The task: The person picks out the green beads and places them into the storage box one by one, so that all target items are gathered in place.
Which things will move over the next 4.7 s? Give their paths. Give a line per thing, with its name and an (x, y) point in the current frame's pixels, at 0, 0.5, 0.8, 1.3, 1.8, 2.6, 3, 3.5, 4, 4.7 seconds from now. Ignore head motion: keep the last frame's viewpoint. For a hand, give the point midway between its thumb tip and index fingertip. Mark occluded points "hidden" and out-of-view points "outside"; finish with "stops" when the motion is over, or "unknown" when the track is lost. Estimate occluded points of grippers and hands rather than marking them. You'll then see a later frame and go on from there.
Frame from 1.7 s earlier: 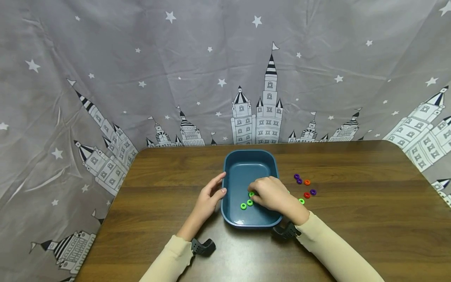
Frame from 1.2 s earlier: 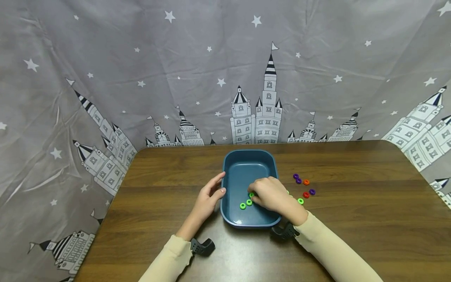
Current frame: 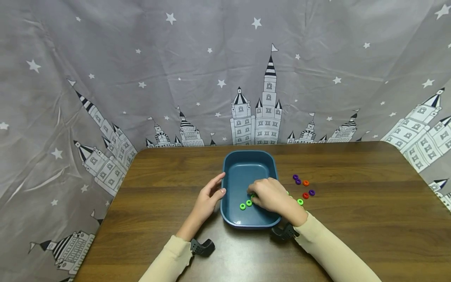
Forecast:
right hand: (243, 196) (241, 195) (238, 187) (255, 180) (278, 185) (291, 194) (291, 199) (290, 198) stops

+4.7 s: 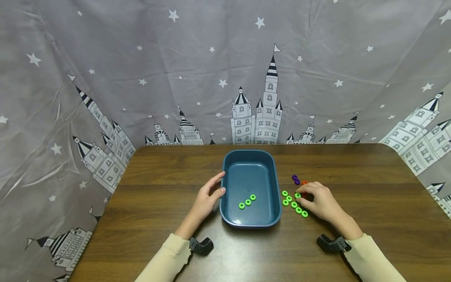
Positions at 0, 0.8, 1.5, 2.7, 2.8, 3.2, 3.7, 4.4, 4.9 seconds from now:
green ring bead: (297, 195) (293, 182) (267, 179) (245, 194) (244, 195) (244, 200) (246, 204) stops
right hand: (288, 195) (283, 182) (257, 178) (235, 194) (235, 196) (235, 199) (236, 205) stops

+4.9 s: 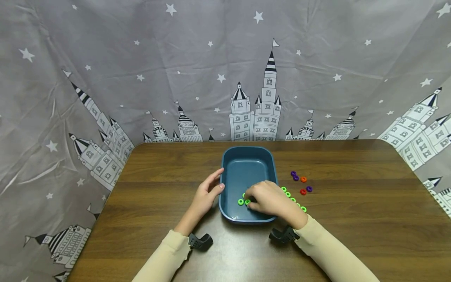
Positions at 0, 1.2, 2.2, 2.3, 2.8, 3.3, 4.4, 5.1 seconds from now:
right hand: (237, 203) (235, 196) (278, 176) (277, 178) (275, 184) (274, 186) stops

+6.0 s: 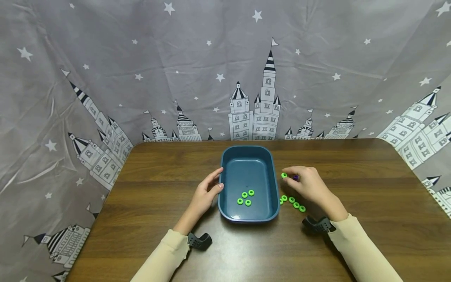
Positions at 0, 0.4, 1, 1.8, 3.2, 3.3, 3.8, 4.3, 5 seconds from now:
green ring bead: (284, 175) (275, 174) (252, 183) (245, 194) (248, 195) stops
right hand: (275, 175) (266, 174) (242, 184) (236, 194) (241, 197) (241, 197) (241, 197) (237, 194) (252, 176)

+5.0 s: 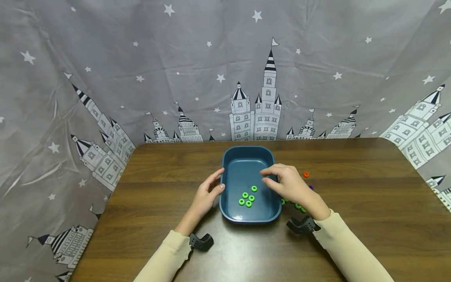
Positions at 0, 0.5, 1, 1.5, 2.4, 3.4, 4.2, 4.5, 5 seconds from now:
green ring bead: hidden (293, 200) (293, 200) (293, 200) (292, 198) (289, 182) (266, 175) (257, 177) (248, 182)
right hand: (253, 176) (276, 179) (286, 190) (286, 196) (283, 198) (280, 181) (256, 174) (247, 177) (238, 183)

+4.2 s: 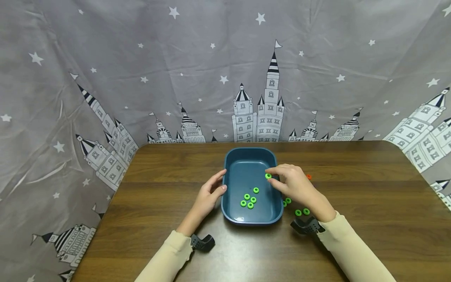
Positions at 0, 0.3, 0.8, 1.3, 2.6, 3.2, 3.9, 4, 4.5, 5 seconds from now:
green ring bead: (268, 176) (259, 179) (250, 184) (250, 186) (251, 190) stops
right hand: (258, 175) (249, 178) (240, 184) (239, 185) (241, 191) (242, 192) (242, 192) (242, 192) (240, 186) (245, 181)

